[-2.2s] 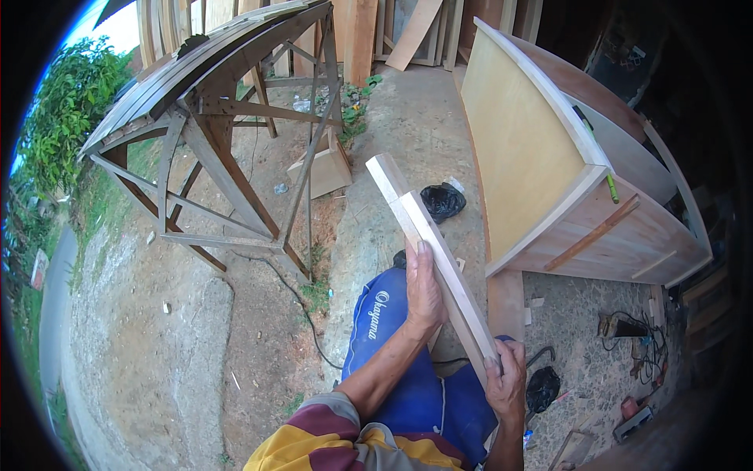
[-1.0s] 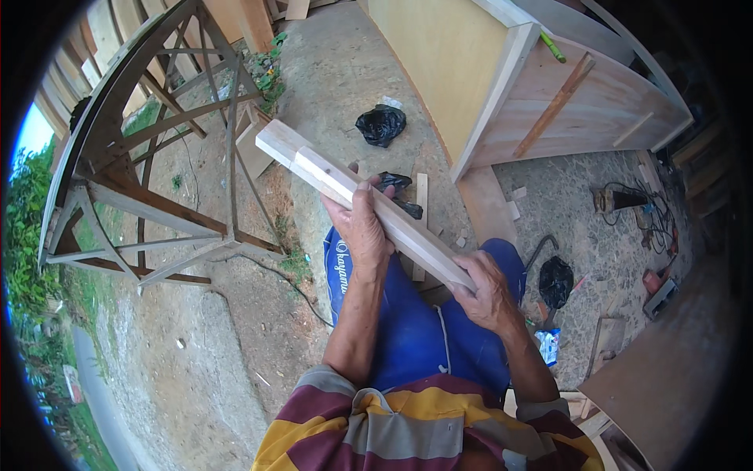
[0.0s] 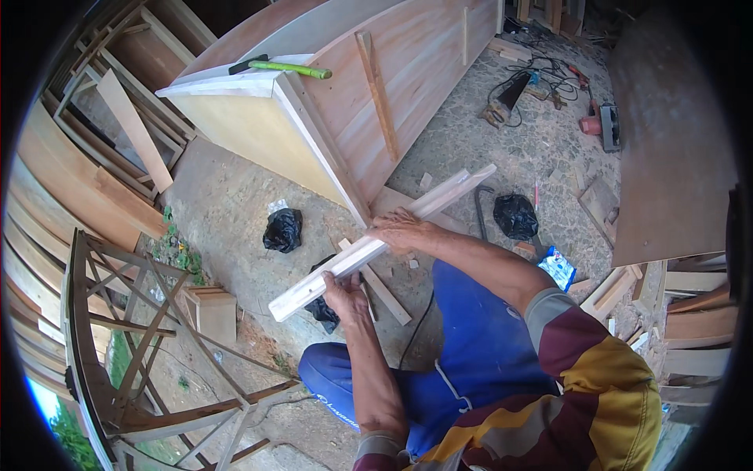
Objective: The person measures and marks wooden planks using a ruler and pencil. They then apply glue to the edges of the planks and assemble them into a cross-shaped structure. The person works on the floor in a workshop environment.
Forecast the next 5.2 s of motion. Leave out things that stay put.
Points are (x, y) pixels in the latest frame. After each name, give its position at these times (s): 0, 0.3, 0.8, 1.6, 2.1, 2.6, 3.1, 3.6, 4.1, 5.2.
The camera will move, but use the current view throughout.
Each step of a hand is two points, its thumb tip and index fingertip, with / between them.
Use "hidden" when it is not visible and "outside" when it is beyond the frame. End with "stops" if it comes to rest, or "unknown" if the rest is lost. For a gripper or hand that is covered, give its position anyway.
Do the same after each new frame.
pair of long pale wooden planks: (379, 244) (412, 234) (414, 230) (436, 220) (434, 218) (461, 200) (460, 199) (458, 204) (427, 223) (407, 248)
left hand: (322, 272)/(328, 266) (368, 260)/(375, 255) (369, 255)/(377, 251) (420, 227)/(420, 230) (378, 273)/(377, 251) (409, 247)/(406, 230) (410, 247)/(405, 234) (400, 254)/(394, 240) (355, 284)/(351, 270) (326, 316)/(319, 302)
right hand: (389, 247)/(370, 237) (422, 234)/(410, 227) (419, 233)/(405, 225) (439, 226)/(414, 222) (423, 224)/(406, 229) (451, 208)/(432, 211) (449, 209)/(429, 213) (440, 221)/(421, 222) (394, 249)/(387, 249) (428, 245)/(398, 235)

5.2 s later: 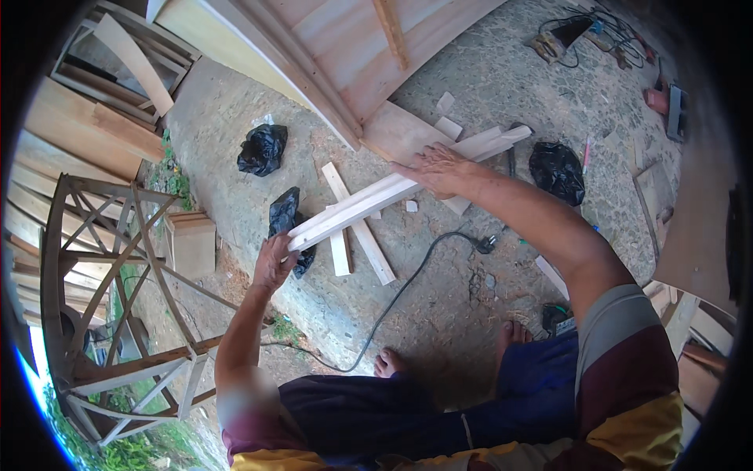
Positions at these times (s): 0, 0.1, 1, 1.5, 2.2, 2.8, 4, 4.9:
pair of long pale wooden planks: (406, 184) (400, 187) (394, 188) (381, 185) (386, 182) (386, 183) (386, 182) (369, 207)
left hand: (297, 255)/(290, 238) (291, 265)/(285, 248) (284, 256)/(279, 241) (291, 244)/(286, 221) (297, 240)/(293, 226) (297, 240)/(293, 224) (289, 244)/(286, 229) (275, 285)/(269, 258)
right hand: (434, 184)/(396, 164) (418, 194)/(383, 176) (496, 156)/(484, 144) (510, 139)/(494, 128) (512, 138)/(498, 127) (511, 139)/(499, 131) (502, 144)/(488, 133) (482, 160)/(460, 152)

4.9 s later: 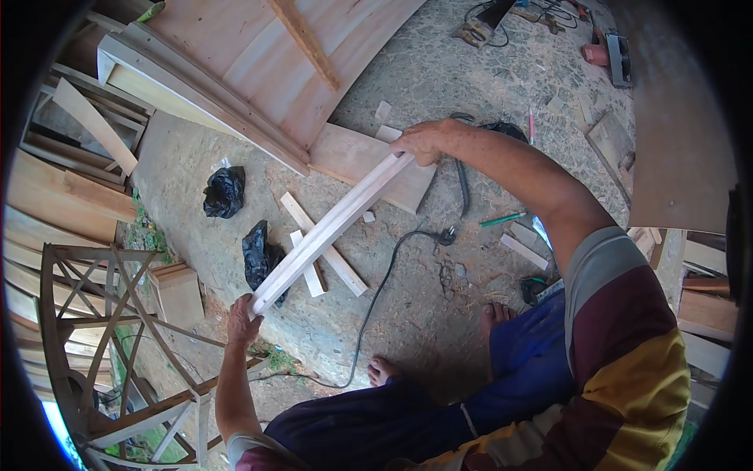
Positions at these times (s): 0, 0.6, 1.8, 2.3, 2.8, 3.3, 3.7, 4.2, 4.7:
pair of long pale wooden planks: (329, 226) (325, 235) (343, 241) (340, 242) (333, 248) (332, 236) (337, 222) (324, 236) (325, 236)
small metal nail: hidden hidden hidden hidden hidden (238, 199) (347, 158) (387, 163) (387, 163)
left hand: (260, 319)/(249, 294) (261, 318)/(253, 294) (232, 201)/(231, 201) (233, 208)/(231, 209) (218, 213)/(219, 212) (236, 202)/(234, 201) (354, 157)/(358, 155) (388, 163)/(389, 163) (388, 164)/(387, 164)
right hand: (425, 157)/(403, 155) (411, 157)/(406, 151) (427, 161)/(400, 143) (426, 161)/(398, 143) (425, 159)/(396, 142) (418, 161)/(395, 144) (407, 165)/(386, 144) (403, 168)/(387, 143) (401, 168)/(386, 143)

